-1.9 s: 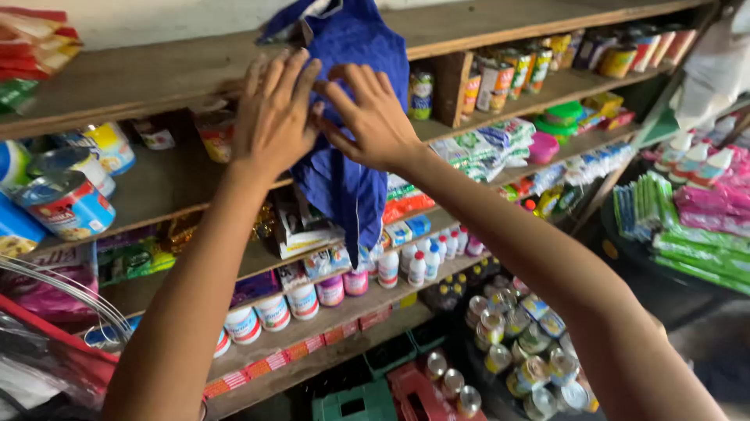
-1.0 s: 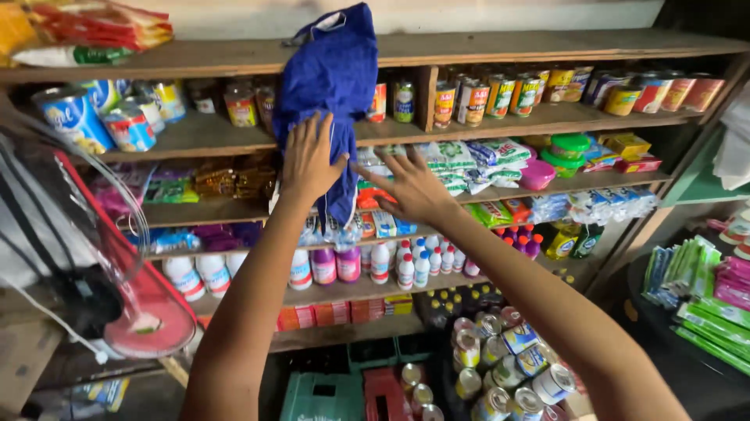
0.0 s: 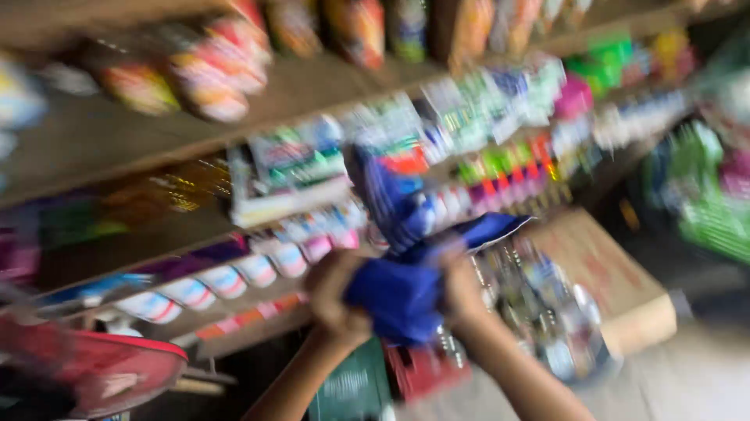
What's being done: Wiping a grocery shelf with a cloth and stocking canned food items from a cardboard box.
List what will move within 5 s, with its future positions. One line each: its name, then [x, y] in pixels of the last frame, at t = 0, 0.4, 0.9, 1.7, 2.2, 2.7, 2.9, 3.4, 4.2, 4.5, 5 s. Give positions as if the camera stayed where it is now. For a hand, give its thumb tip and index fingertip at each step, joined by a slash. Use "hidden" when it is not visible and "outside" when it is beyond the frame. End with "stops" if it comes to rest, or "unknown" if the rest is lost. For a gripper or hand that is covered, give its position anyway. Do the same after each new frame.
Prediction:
blue cloth: [401, 275] [428, 380] [495, 331] [570, 124] outside outside outside [43, 106] outside outside outside
small dark metal hook: hidden hidden hidden [343, 6] [343, 6] [226, 79] [298, 141] [305, 149] stops
left hand: [378, 300]/[377, 253] outside/[430, 401] [507, 351]/[498, 325] [575, 174]/[560, 137] [305, 51]/[311, 13] [277, 122]/[285, 99] [293, 160]/[293, 159] outside [22, 68]/outside [32, 56]/outside [270, 26]/outside
right hand: [451, 246]/[441, 248] [441, 386]/[425, 369] [556, 348]/[517, 343] [580, 130]/[567, 105] outside [438, 2]/outside outside [88, 95]/outside [185, 14]/[179, 18] outside outside

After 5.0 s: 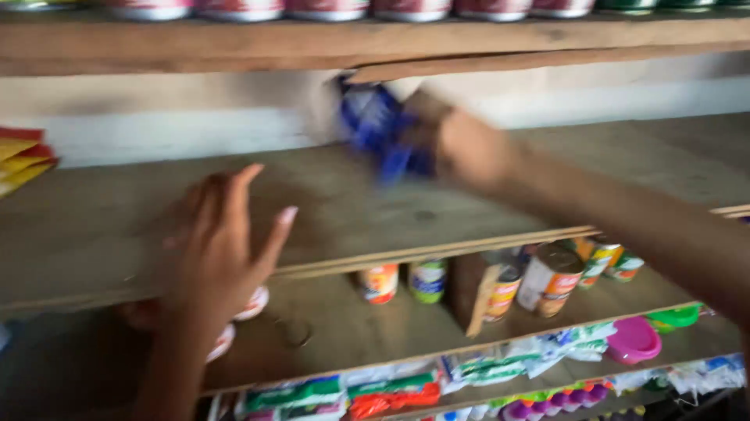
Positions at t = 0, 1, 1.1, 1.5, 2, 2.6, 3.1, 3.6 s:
blue cloth: [381, 129] [598, 127] [593, 160] [594, 191] [673, 72] [660, 121] outside outside
left hand: [287, 219]/[253, 169] [540, 184]/[529, 192] [535, 185]/[529, 189] [518, 181]/[514, 188] [523, 168]/[530, 167] [747, 207]/outside [716, 217]/[741, 183] [739, 219]/outside
right hand: [421, 157]/[398, 145] [662, 169]/[613, 143] [659, 198]/[633, 185] [666, 203]/[636, 214] [728, 70]/[693, 47] [714, 123]/[660, 122] outside outside

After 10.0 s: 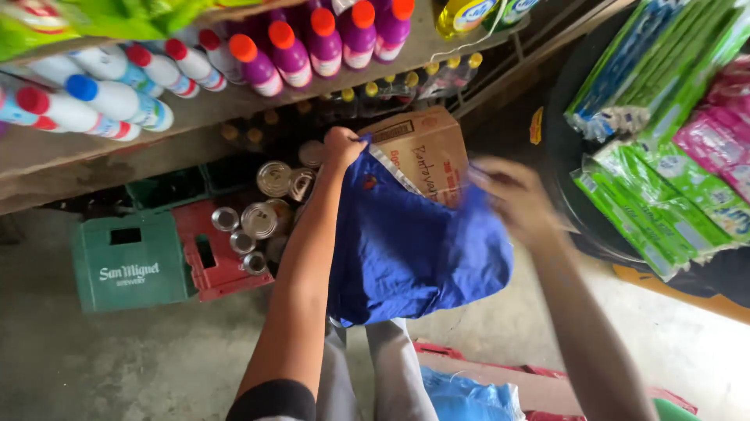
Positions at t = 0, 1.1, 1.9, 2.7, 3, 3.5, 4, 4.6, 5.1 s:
blue cloth: [410, 248] [393, 196] [419, 291] [400, 216] [404, 230] [396, 225] [382, 215] outside outside
left hand: [367, 143]/[360, 138] [284, 175]/[251, 173] [179, 320]/[172, 298] [285, 280]/[288, 272] [346, 234]/[317, 229] [348, 241]/[332, 231] [328, 256]/[319, 248] outside outside
right hand: [472, 188]/[475, 166] [581, 87]/[578, 92] [708, 200]/[702, 181] [531, 222]/[523, 210] [491, 215]/[508, 209] [459, 212]/[470, 202] [440, 177]/[440, 168] [31, 225]/outside outside

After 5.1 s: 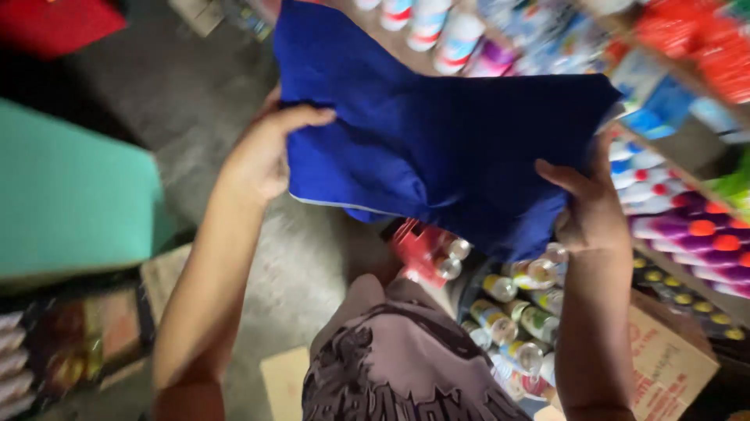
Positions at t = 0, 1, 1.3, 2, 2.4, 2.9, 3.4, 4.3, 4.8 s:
blue cloth: [439, 146] outside outside outside outside outside outside outside outside
left hand: [325, 124]/[328, 90] outside outside unknown
right hand: [544, 178]/[583, 108] outside unknown

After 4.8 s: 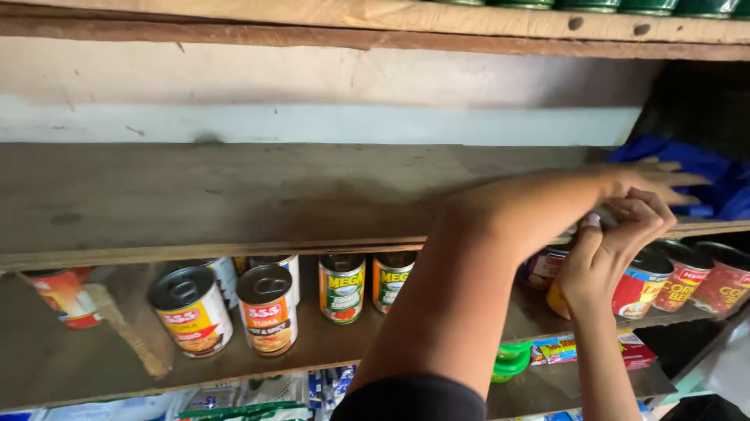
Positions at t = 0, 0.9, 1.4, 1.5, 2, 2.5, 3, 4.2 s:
blue cloth: [686, 178] [191, 129] outside outside outside outside outside outside
left hand: [697, 203]/[712, 174] [169, 147]/[188, 131] outside outside outside outside outside outside
right hand: [596, 227]/[616, 208] [614, 224]/[620, 199] unknown

